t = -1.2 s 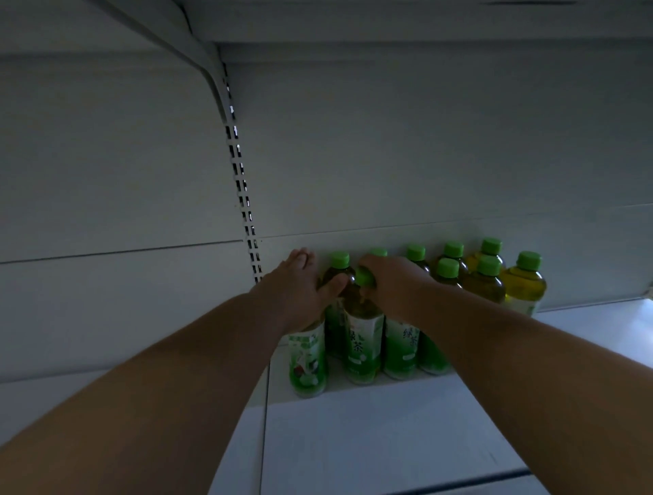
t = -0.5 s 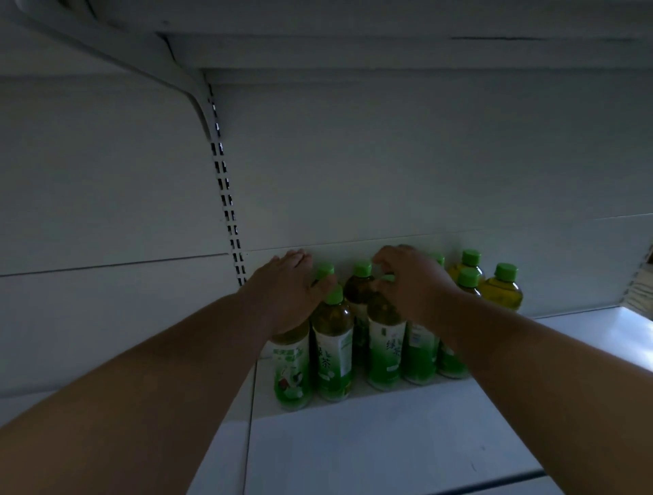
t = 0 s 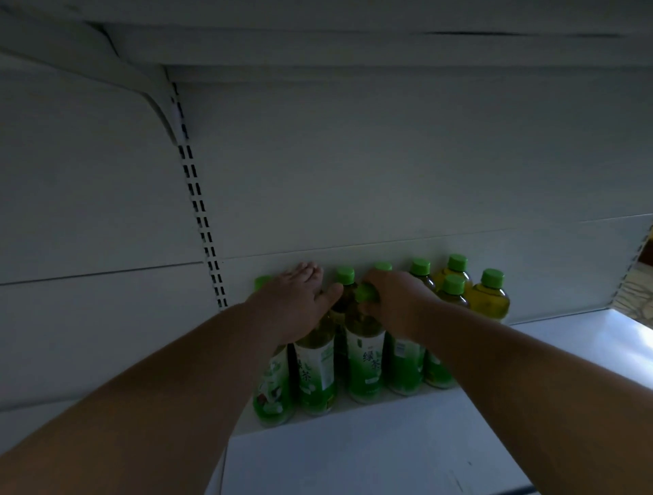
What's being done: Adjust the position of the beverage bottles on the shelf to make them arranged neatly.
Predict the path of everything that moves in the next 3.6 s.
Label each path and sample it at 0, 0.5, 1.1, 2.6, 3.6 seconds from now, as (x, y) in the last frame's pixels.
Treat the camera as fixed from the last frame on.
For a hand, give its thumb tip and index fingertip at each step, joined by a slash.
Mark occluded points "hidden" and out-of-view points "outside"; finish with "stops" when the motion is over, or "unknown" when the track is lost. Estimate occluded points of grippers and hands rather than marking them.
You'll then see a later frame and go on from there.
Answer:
green tea bottle with green cap: (365, 347) (366, 365) stops
yellowish tea bottle with green cap: (487, 304) (487, 304) (487, 304) (482, 327) (470, 334)
left hand: (338, 287)/(320, 262) (343, 284)/(324, 259) (379, 277)/(352, 257) (447, 263)/(420, 243) (452, 266)/(416, 243)
right hand: (361, 301)/(362, 285) (394, 280)/(395, 261) (399, 294)/(400, 282) (475, 271)/(471, 259) (468, 288)/(475, 256)

